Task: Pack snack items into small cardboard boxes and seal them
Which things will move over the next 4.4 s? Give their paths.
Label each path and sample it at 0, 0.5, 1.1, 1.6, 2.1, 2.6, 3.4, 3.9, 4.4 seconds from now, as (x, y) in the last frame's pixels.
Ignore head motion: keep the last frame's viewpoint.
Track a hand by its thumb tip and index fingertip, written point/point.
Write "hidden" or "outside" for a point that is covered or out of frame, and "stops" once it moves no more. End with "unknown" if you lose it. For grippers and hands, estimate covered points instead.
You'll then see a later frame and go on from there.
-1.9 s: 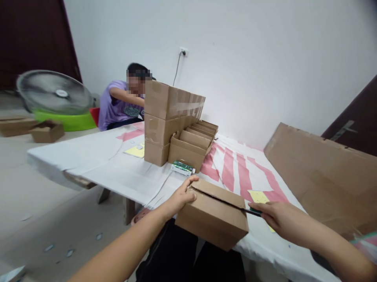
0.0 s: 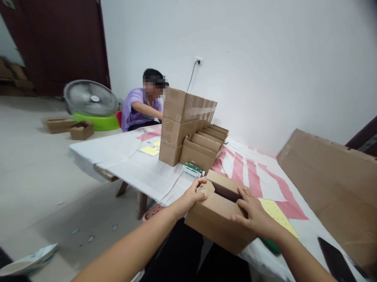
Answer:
small cardboard box: (221, 215) (220, 214) (220, 215) (219, 222) (219, 222) (220, 218) (219, 216) (216, 211) (215, 210)
purple soft packet: hidden hidden (220, 210) (220, 210) (220, 210) (220, 210) (220, 210) (214, 202) (210, 201)
left hand: (207, 196)/(206, 182) (202, 179)/(210, 179) (207, 191)/(208, 187) (204, 197)/(209, 184) (206, 196)/(204, 188) (212, 215)/(212, 210) (203, 205)/(200, 204) (208, 217)/(197, 197) (210, 218)/(204, 193)
right hand: (230, 218)/(237, 214) (231, 218)/(240, 213) (239, 232)/(233, 225) (233, 257)/(228, 244) (232, 256)/(228, 244) (228, 266)/(230, 241) (248, 251)/(247, 243) (222, 211)/(220, 200) (217, 202)/(216, 205)

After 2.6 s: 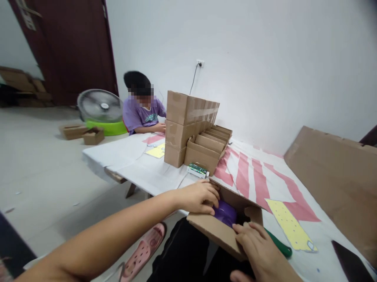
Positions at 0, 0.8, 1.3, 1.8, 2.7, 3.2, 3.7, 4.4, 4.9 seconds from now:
small cardboard box: (226, 219) (225, 217) (221, 212) (221, 211) (239, 203) (239, 203) (239, 203) (234, 205) (210, 187)
purple soft packet: (224, 213) (224, 213) (217, 202) (214, 201) (237, 144) (224, 137) (228, 137) (295, 202) (252, 206)
left hand: (216, 215)/(216, 211) (207, 206)/(204, 205) (212, 217)/(201, 198) (215, 218)/(208, 193) (236, 144)/(235, 146) (223, 136)/(220, 135) (226, 138)/(221, 134) (227, 202)/(236, 191) (204, 184)/(205, 186)
right hand: (234, 267)/(235, 241) (254, 252)/(252, 244) (227, 212)/(224, 200) (222, 202)/(221, 205) (246, 144)/(245, 149) (232, 143)/(238, 138) (228, 139)/(229, 136) (296, 198)/(294, 189) unknown

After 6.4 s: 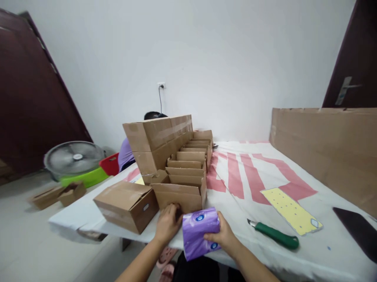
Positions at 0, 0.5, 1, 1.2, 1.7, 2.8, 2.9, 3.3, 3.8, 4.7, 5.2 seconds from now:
small cardboard box: (178, 196) (181, 192) (186, 179) (187, 176) (192, 167) (194, 162) stops
green utility knife: (274, 235) (274, 235) (274, 235) (274, 235) (274, 235) (274, 235) (274, 235) (274, 235) (274, 235) (274, 235) (258, 209)
purple soft packet: (201, 233) (201, 233) (201, 232) (200, 230) (199, 229) (193, 182) (193, 177) (190, 177) stops
small cardboard box: (127, 205) (127, 205) (127, 205) (127, 205) (127, 205) (127, 205) (127, 205) (127, 205) (152, 211) (202, 223) (206, 226)
left hand: (181, 214)/(179, 210) (181, 210)/(180, 207) (188, 196)/(186, 192) (190, 191)/(188, 187) (194, 180)/(192, 176) (190, 189)/(201, 174) (187, 183)/(196, 171) (182, 192)/(189, 179) unknown
right hand: (205, 239)/(209, 216) (205, 240)/(209, 216) (204, 241)/(209, 217) (203, 241)/(208, 217) (205, 232)/(209, 219) (210, 225)/(218, 208) (210, 226)/(216, 209) (209, 226)/(212, 214) (209, 230)/(208, 221) (235, 218)/(233, 210) (262, 213)/(256, 205)

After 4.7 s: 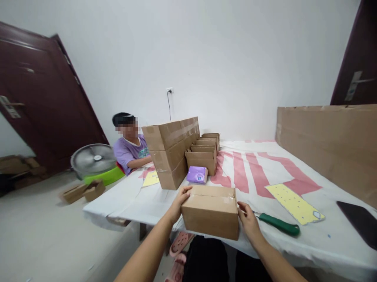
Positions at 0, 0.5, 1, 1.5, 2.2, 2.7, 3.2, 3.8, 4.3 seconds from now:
green utility knife: (277, 224) (262, 201) (199, 190) (195, 191) (212, 193) (232, 194) (242, 192) (197, 191) (201, 194)
right hand: (240, 208)/(238, 202) (264, 204)/(259, 198) (201, 191)/(196, 189) (198, 190)/(197, 192) (215, 191)/(214, 193) (236, 194)/(239, 195) (248, 191)/(243, 196) (200, 192)/(196, 190) (207, 192)/(207, 194)

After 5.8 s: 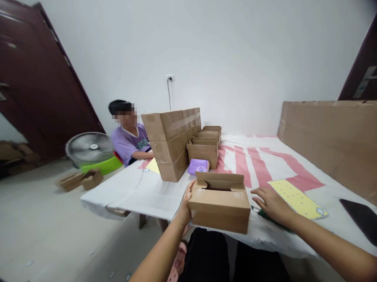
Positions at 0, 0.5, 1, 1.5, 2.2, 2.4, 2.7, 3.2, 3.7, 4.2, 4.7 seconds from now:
green utility knife: (265, 215) (284, 218) stops
small cardboard box: (219, 205) (218, 205) (218, 205) (218, 205) (218, 205) (217, 204) (217, 204) (219, 198) (219, 200) (219, 200) (221, 205)
left hand: (190, 191)/(194, 180) (193, 192)/(195, 181) (200, 194)/(202, 197) (199, 194)/(200, 196) (198, 194)/(198, 198) (192, 187)/(195, 188) (181, 180)/(183, 179) (219, 231)/(222, 237) (219, 240)/(227, 242) (192, 179)/(192, 168) (201, 200)/(202, 195)
right hand: (255, 198)/(251, 195) (232, 211)/(226, 196) (232, 213)/(227, 196) (232, 212)/(227, 196) (232, 212)/(227, 196) (232, 212)/(227, 196) (232, 212)/(227, 196) (230, 241)/(227, 230) (281, 234)/(279, 241) (281, 236)/(276, 233) (265, 214)/(260, 203)

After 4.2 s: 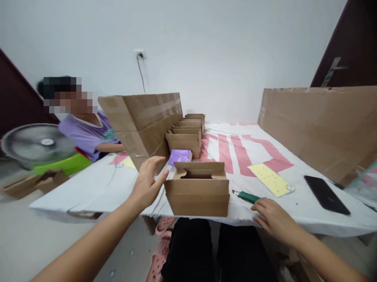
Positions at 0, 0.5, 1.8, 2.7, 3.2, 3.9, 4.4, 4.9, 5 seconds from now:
left hand: (167, 172)/(166, 160) (177, 193)/(180, 188) (179, 177)/(183, 172) (178, 179)/(183, 171) (177, 179)/(180, 171) (180, 180)/(181, 174) (181, 179)/(181, 174) (181, 177)/(182, 171) (183, 172)/(184, 171)
right hand: (256, 215)/(252, 213) (242, 198)/(238, 189) (221, 219)/(215, 219) stops

